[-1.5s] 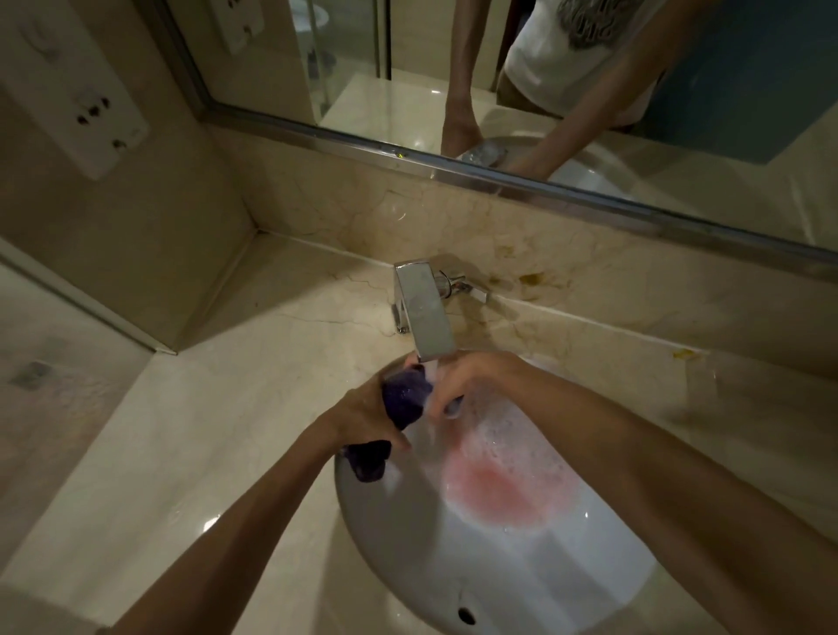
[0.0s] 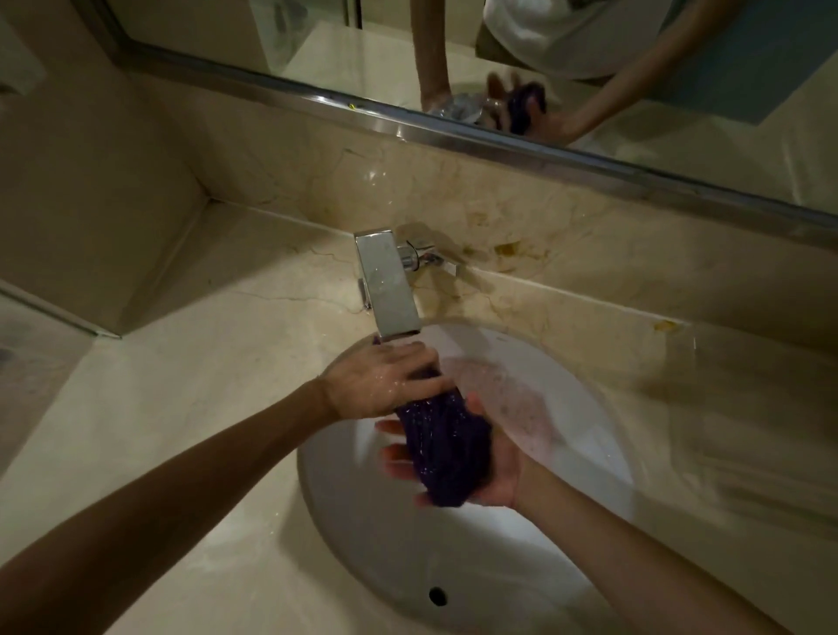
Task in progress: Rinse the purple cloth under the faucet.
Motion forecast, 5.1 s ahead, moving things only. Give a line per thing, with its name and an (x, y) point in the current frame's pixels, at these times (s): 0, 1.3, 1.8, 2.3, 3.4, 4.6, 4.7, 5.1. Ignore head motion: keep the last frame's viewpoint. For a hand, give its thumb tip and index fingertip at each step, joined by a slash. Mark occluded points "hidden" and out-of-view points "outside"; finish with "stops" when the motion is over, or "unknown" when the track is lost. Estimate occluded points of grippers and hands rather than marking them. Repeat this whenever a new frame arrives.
purple cloth: (443, 439) (376, 373) (388, 366) (444, 351) (461, 498) (434, 547) (429, 527) (429, 460)
left hand: (434, 393)/(452, 370) (381, 416)/(363, 359) (387, 414)/(370, 351) (419, 383)/(418, 339) (437, 475)/(460, 454) (428, 434)/(446, 439) (415, 456)/(426, 447) (419, 448)/(418, 426)
right hand: (441, 389)/(376, 432) (393, 399)/(400, 370) (392, 394)/(399, 368) (447, 385)/(455, 332) (452, 536)/(460, 527) unknown

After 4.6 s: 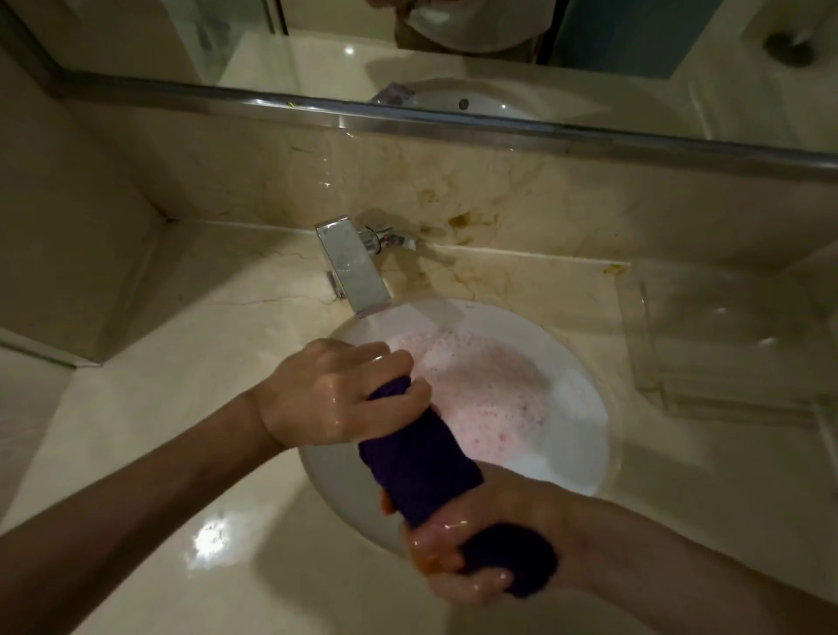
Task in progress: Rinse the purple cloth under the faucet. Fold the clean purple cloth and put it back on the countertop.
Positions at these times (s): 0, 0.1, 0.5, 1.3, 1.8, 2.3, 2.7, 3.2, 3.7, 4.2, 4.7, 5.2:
purple cloth: (429, 471) (426, 466) (421, 423) (432, 457) (377, 434) (410, 432) (456, 454) (526, 422) (691, 474) (727, 333) (732, 330) (783, 331)
left hand: (410, 382)/(424, 378) (403, 409)/(411, 397) (410, 414)/(406, 396) (425, 484)/(410, 464) (394, 490)/(385, 474) (393, 436)/(391, 428) (455, 450)/(416, 406) (489, 388)/(490, 388) (683, 432)/(666, 401) (710, 274)/(699, 259) (740, 335)/(711, 294) (745, 407)/(746, 389)

